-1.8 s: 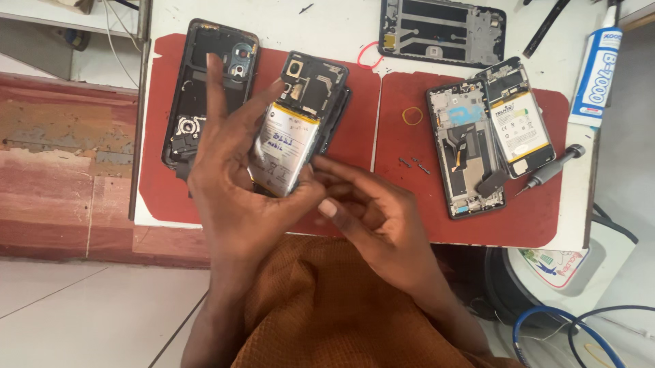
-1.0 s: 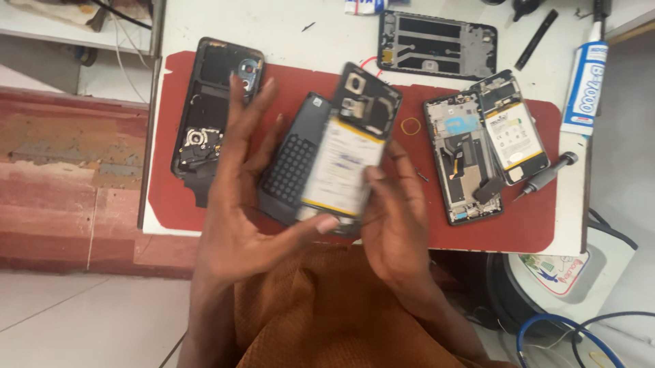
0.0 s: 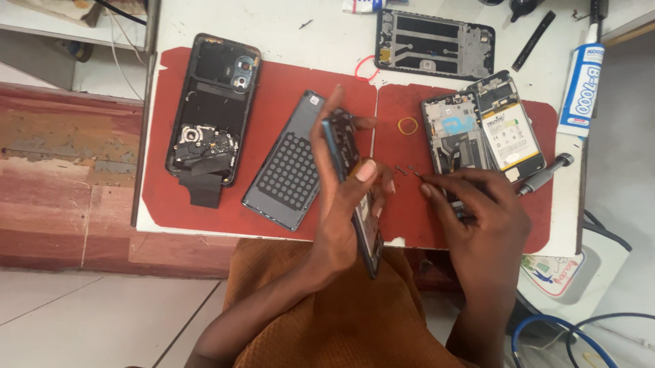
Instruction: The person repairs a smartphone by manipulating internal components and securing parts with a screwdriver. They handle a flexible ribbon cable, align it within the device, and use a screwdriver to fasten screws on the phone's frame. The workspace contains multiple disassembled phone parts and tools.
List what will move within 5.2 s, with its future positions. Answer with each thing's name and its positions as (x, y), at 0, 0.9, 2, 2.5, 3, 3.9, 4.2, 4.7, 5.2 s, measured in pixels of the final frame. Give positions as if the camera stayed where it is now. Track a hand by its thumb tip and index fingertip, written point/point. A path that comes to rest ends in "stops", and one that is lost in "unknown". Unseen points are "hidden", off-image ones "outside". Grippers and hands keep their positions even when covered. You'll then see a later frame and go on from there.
blue opened smartphone with handwritten battery label: (355, 192) (381, 199) (349, 207) (362, 209) (357, 206) (354, 207) (359, 207) (365, 210) (371, 213)
small flat black pry piece: (487, 188) (487, 188) (487, 188) (487, 188) (486, 188) (415, 203) (385, 209) (377, 202) (383, 206)
tiny dark side-button strip: (420, 177) (421, 190) hidden (401, 204) stops
left hand: (366, 164)/(329, 96) (356, 158)/(363, 121) (306, 148)/(356, 132) (324, 149)/(371, 134) (318, 145)/(366, 129) (307, 138)/(370, 141) (318, 142)/(377, 140) (337, 164)/(374, 137) (350, 167)/(376, 141)
right hand: (429, 188)/(437, 174) (423, 195)/(432, 187) (420, 209)/(423, 194) (501, 184)/(517, 168) (475, 201)/(498, 176) (431, 217)/(436, 199) (394, 216)/(401, 196) (389, 213)/(393, 198) (392, 218)/(402, 206)

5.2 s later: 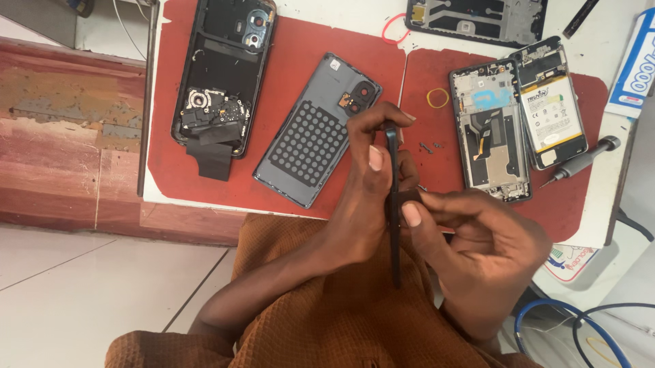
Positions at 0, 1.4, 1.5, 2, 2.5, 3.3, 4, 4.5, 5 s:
blue opened smartphone with handwritten battery label: (394, 204) (410, 206) (409, 206) (409, 206) (406, 207) (403, 199) (403, 196) (402, 199) (394, 215)
silver precision screwdriver: (581, 162) (581, 162) (581, 162) (581, 162) (581, 162) (507, 228) (488, 257) (452, 275) (526, 227)
small flat black pry piece: (408, 197) (426, 207) (428, 207) (493, 172) (481, 173) stops
left hand: (374, 153)/(404, 121) (405, 160)/(396, 128) (408, 161)/(395, 130) (387, 155)/(388, 128) (378, 148)/(386, 120) (369, 149)/(375, 122) (372, 147)/(376, 120) (376, 151)/(377, 129) (383, 155)/(399, 130)
right hand: (415, 208)/(427, 196) (427, 207)/(451, 203) (429, 205)/(450, 208) (497, 172)/(510, 161) (562, 166)/(604, 170) (482, 220)/(498, 210) (454, 238)/(483, 225) (428, 256)/(449, 251) (508, 231)/(520, 210)

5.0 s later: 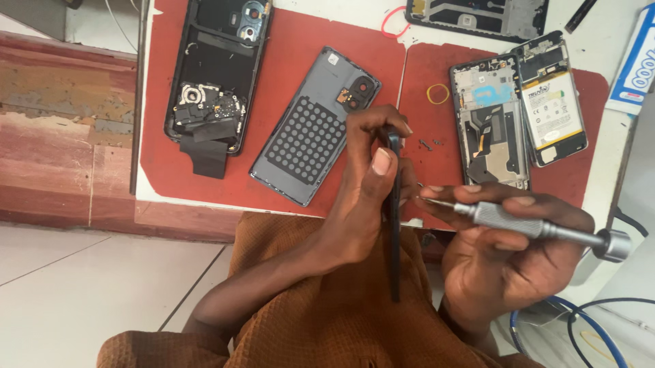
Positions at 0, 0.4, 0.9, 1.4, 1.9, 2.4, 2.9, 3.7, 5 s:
blue opened smartphone with handwritten battery label: (393, 213) (399, 214) (405, 213) (411, 214) (403, 213) (401, 211) (412, 214) (415, 220) (380, 210)
silver precision screwdriver: (527, 226) (519, 233) (513, 246) (541, 216) (546, 197) (469, 211) (472, 217) (466, 214) (513, 212)
left hand: (382, 152)/(399, 127) (398, 158)/(409, 135) (418, 158)/(416, 130) (429, 160)/(423, 131) (412, 148)/(417, 131) (403, 147)/(409, 130) (423, 179)/(413, 142) (414, 192)/(400, 149) (350, 154)/(379, 130)
right hand: (509, 230)/(520, 208) (489, 239)/(502, 213) (460, 231)/(469, 210) (502, 223)/(519, 200) (539, 207)/(530, 189) (420, 210)/(428, 195) (428, 222)/(437, 218) (429, 224)/(430, 223) (475, 189)/(485, 191)

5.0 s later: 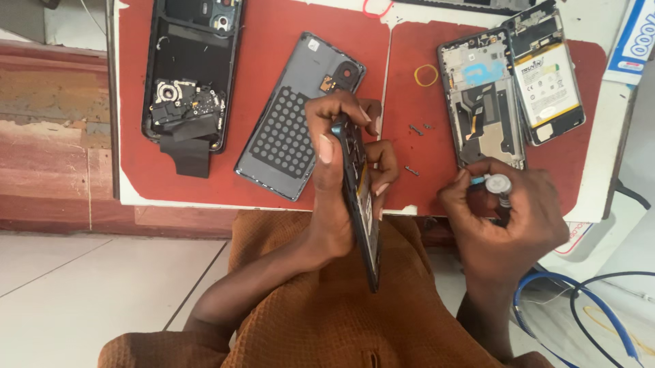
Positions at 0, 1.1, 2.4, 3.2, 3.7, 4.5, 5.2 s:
blue opened smartphone with handwritten battery label: (360, 202) (362, 200) (372, 203) (370, 218) (356, 214) (323, 214) (366, 218)
phone display frame with blue sticker and ribbon cable: (481, 105) (471, 107) (470, 150) (462, 161) (465, 165) (375, 199) (413, 243)
silver precision screwdriver: (501, 196) (476, 186) (576, 152) (531, 163) (499, 241) (448, 251) (469, 190)
left hand: (324, 146)/(358, 120) (388, 149)/(362, 95) (412, 160)/(436, 81) (402, 204)/(435, 100) (383, 187)/(419, 91) (373, 152)/(371, 98) (439, 175)/(412, 101)
right hand: (464, 175)/(473, 177) (456, 163)/(470, 152) (520, 119)/(545, 103) (473, 175)/(479, 157) (469, 199)/(486, 187) (397, 235)/(403, 218) (420, 210)/(421, 204)

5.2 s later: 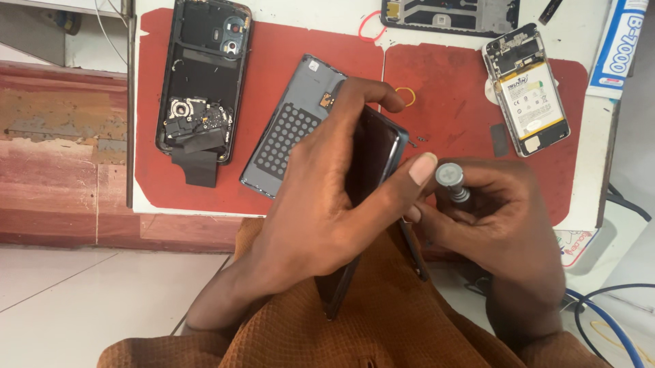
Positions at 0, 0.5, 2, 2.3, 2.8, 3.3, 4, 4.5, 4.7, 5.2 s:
blue opened smartphone with handwritten battery label: (360, 210) (371, 213) (369, 208) (361, 205) (366, 207) (342, 202) (323, 195) (313, 198) stops
phone display frame with blue sticker and ribbon cable: (402, 230) (404, 236) (404, 233) (404, 230) (403, 233) (390, 217) (378, 208) (375, 206) stops
silver precision screwdriver: (457, 189) (452, 192) (441, 191) (442, 187) (436, 192) (486, 149) (460, 146) (489, 230) (501, 181) (456, 164)
left hand: (423, 167)/(400, 105) (429, 172)/(400, 116) (423, 155)/(391, 119) (417, 151)/(389, 122) (425, 152)/(394, 119) (393, 146)/(373, 116) (366, 138)/(357, 114) (356, 138)/(357, 116) (353, 138)/(357, 117) (348, 139)/(353, 118)
right hand: (413, 208)/(414, 203) (419, 209)/(429, 214) (411, 193)/(418, 184) (412, 200)/(410, 192) (409, 204)/(405, 183) (453, 156)/(457, 148) (439, 150)/(444, 134) (433, 233)/(447, 202) (455, 165)/(467, 149) (439, 161)/(449, 147)

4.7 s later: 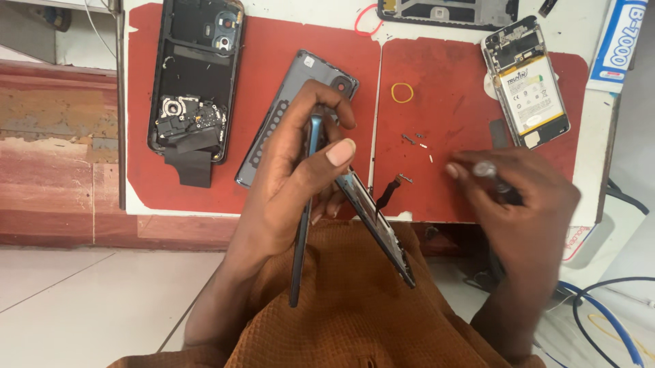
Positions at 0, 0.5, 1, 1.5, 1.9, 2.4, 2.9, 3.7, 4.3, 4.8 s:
blue opened smartphone with handwritten battery label: (305, 210) (301, 211) (302, 210) (303, 210) (303, 213) (306, 217) (314, 208) (319, 191) (342, 197) (344, 199)
phone display frame with blue sticker and ribbon cable: (370, 218) (368, 219) (370, 217) (371, 218) (371, 222) (384, 221) (424, 219) (567, 107) (543, 93) (524, 98)
silver precision screwdriver: (498, 183) (452, 166) (492, 172) (464, 169) (457, 141) (470, 202) (504, 192) (628, 151) (593, 139) (607, 147)
left hand: (345, 148)/(349, 124) (339, 148)/(344, 124) (338, 147)/(345, 126) (341, 149)/(346, 126) (341, 152)/(347, 131) (344, 160)/(358, 138) (300, 137)/(358, 129) (266, 96)/(352, 118) (318, 119)/(360, 119) (318, 126)/(357, 125)
right hand: (452, 167)/(463, 151) (435, 163)/(445, 148) (459, 159)/(469, 147) (440, 159)/(451, 149) (439, 135)/(448, 121) (437, 196)/(437, 170) (487, 190)/(460, 186) (603, 137)/(597, 123) (577, 111)/(580, 99) (583, 146)/(612, 115)

